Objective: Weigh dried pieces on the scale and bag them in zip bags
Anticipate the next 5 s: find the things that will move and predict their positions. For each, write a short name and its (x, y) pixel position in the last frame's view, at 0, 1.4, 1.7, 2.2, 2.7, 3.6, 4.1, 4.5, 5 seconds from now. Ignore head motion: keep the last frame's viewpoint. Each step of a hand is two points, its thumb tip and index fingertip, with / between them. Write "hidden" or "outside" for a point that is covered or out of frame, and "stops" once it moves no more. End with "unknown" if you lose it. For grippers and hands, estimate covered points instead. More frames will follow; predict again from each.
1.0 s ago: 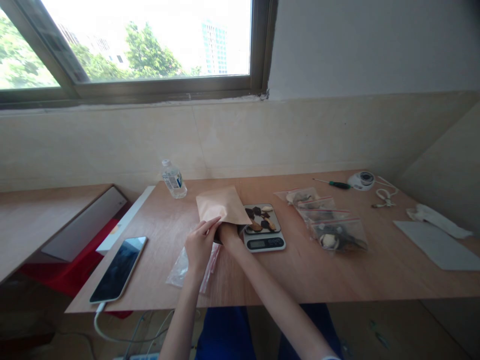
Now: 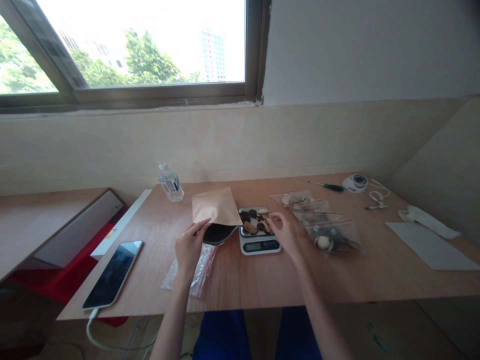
brown paper pouch: (215, 211) (205, 200) stops
clear zip bag with red seal: (191, 272) (191, 272) (191, 272) (208, 251) (233, 255) (222, 256) (224, 257) (232, 249) (242, 248)
left hand: (208, 224)/(209, 219) (192, 223)/(191, 216) (212, 252)/(211, 247) (222, 259)/(223, 254) (243, 270)/(246, 252) (212, 259)/(210, 257) (214, 261)/(213, 258) (224, 251)/(223, 250) (230, 243)/(230, 249)
right hand: (270, 218)/(270, 216) (292, 243)/(288, 240) (292, 243)/(288, 240) (263, 258)/(257, 252) (250, 258)/(243, 253) (265, 230)/(262, 223) (263, 226)/(259, 223) (268, 222)/(268, 215) (266, 220)/(260, 216)

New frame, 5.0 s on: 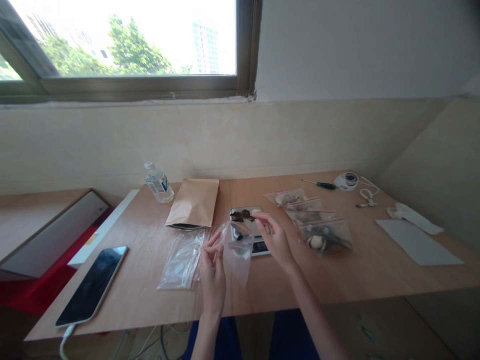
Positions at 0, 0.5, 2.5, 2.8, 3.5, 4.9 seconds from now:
clear zip bag with red seal: (234, 254) (229, 257) (226, 255) (222, 262) (209, 264) (205, 266)
long tan dried slice: hidden hidden hidden hidden (248, 247) (258, 230)
left hand: (221, 248)/(221, 254) (216, 251)/(219, 255) (224, 260)/(224, 264) (218, 265)/(222, 262) (196, 263)/(195, 262) (189, 266)/(186, 266)
right hand: (259, 222)/(252, 218) (255, 221)/(251, 217) (229, 263)/(219, 265) (219, 278)/(207, 267) (252, 251)/(251, 241) (271, 206)/(268, 205)

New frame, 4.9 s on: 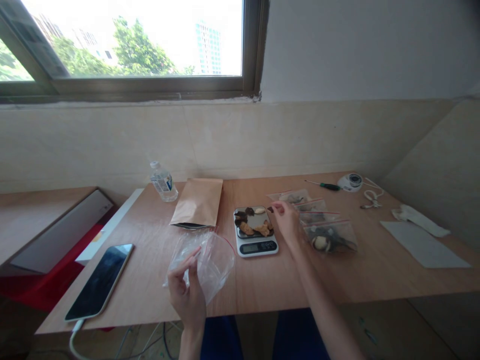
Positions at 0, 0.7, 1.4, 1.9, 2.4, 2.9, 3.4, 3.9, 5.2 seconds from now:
clear zip bag with red seal: (211, 264) (214, 263) (217, 263) (221, 262) (228, 258) (239, 256) (226, 259) (225, 260) (237, 251)
small dark brown square dried piece: (269, 226) (269, 227) (286, 238) hidden hidden hidden (289, 239) stops
long tan dried slice: (262, 230) (262, 230) (262, 230) (262, 230) (264, 227) (257, 220) hidden hidden hidden
oval tan dried slice: (246, 229) (246, 229) (246, 229) (246, 229) (246, 229) hidden hidden hidden (269, 244)
left hand: (196, 263)/(193, 263) (199, 263)/(196, 262) (202, 263)/(200, 261) (211, 259)/(209, 257) (218, 250)/(217, 249) (228, 249)/(227, 248) (211, 253)/(210, 255) (212, 252)/(211, 253) (224, 245)/(222, 247)
right hand: (275, 206)/(272, 205) (271, 231)/(270, 222) (289, 248)/(283, 241) (281, 237)/(275, 228) (263, 229)/(262, 226) (259, 224)/(257, 220) (243, 224)/(237, 218) (246, 223)/(242, 223) (280, 244)/(275, 244)

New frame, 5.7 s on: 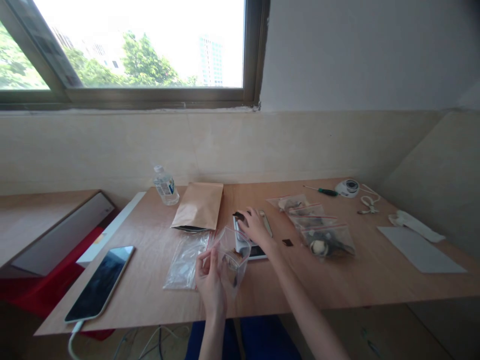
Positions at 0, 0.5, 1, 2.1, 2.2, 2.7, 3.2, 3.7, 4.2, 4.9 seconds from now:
clear zip bag with red seal: (231, 260) (229, 255) (226, 252) (231, 252) (231, 252) (236, 250) (246, 261) (251, 259) (254, 262) (255, 263)
white dried slice: (261, 214) hidden hidden (256, 212) (250, 211) (235, 253) (244, 272) (253, 265) (263, 268) (260, 270)
dark dried slices: (240, 216) (246, 221) (251, 225) (233, 265) (233, 265) (239, 268) (257, 269) (256, 255) (265, 257) (265, 261)
left hand: (215, 252)/(213, 253) (214, 246)/(212, 248) (214, 241)/(213, 241) (220, 239)/(217, 240) (220, 239)/(219, 240) (219, 245)/(218, 245) (230, 249)/(229, 242) (234, 248)/(236, 250) (231, 249)/(234, 247) (230, 250)/(231, 248)
right hand: (241, 221)/(238, 213) (247, 222)/(241, 223) (252, 223)/(247, 215) (255, 212)/(253, 212) (252, 212)/(249, 209) (239, 255)/(250, 233) (266, 257)/(252, 243) (275, 243)/(264, 244) (276, 245)/(273, 243) (279, 246)/(277, 245)

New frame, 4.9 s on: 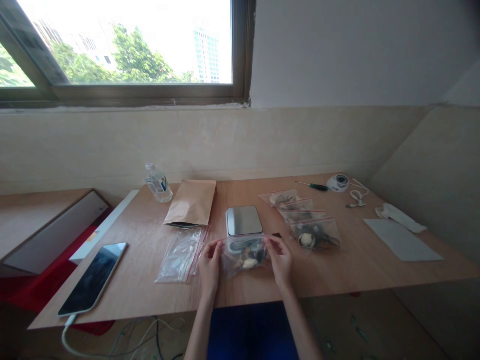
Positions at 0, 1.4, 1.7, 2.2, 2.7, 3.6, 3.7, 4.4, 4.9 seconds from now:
dark dried slices: (254, 254) (255, 253) (254, 256) (256, 257) (256, 263) (260, 264) (260, 260) hidden hidden
left hand: (221, 244)/(222, 242) (221, 244)/(222, 244) (226, 246)/(228, 245) (225, 247)/(224, 245) (229, 249)/(230, 245) (233, 251)/(234, 249) (232, 249)/(233, 248) (235, 253)/(237, 253) (231, 254)/(235, 255)
right hand: (267, 240)/(266, 239) (270, 240)/(267, 239) (265, 240)/(264, 236) (266, 241)/(264, 239) (261, 246)/(258, 244) (266, 249)/(265, 247) (266, 249)/(264, 247) (239, 253)/(240, 253) (241, 249)/(242, 252)

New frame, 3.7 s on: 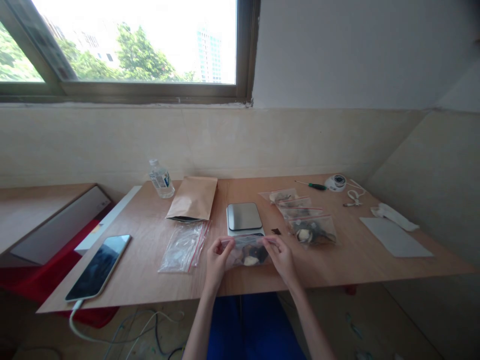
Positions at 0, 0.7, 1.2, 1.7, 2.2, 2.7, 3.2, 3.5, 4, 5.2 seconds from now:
clear zip bag with red seal: (247, 252) (243, 255) (243, 255) (242, 256) (242, 256) (242, 255) (250, 260) (306, 251) (320, 246) (322, 243)
white dried slice: (251, 261) (248, 262) (249, 261) (247, 261) (247, 260) (243, 261) (254, 266) (308, 258) hidden (332, 248)
dark dried slices: (259, 253) hidden hidden hidden hidden (250, 254) (262, 257) (319, 250) hidden (331, 240)
left hand: (233, 242)/(233, 241) (236, 245)/(237, 245) (232, 246)/(236, 247) (234, 247)/(237, 248) (236, 248)/(237, 248) (229, 243)/(233, 243) (232, 249)/(240, 239) (229, 249)/(237, 240) (201, 232)/(203, 221) (195, 208)/(199, 203)
right hand: (265, 242)/(263, 241) (239, 245)/(240, 246) (242, 242)/(242, 245) (245, 243)/(245, 246) (250, 245)/(249, 247) (255, 241)/(255, 245) (272, 242)/(267, 247) (328, 235)/(316, 237) (316, 238)/(323, 227) (222, 225)/(213, 219)

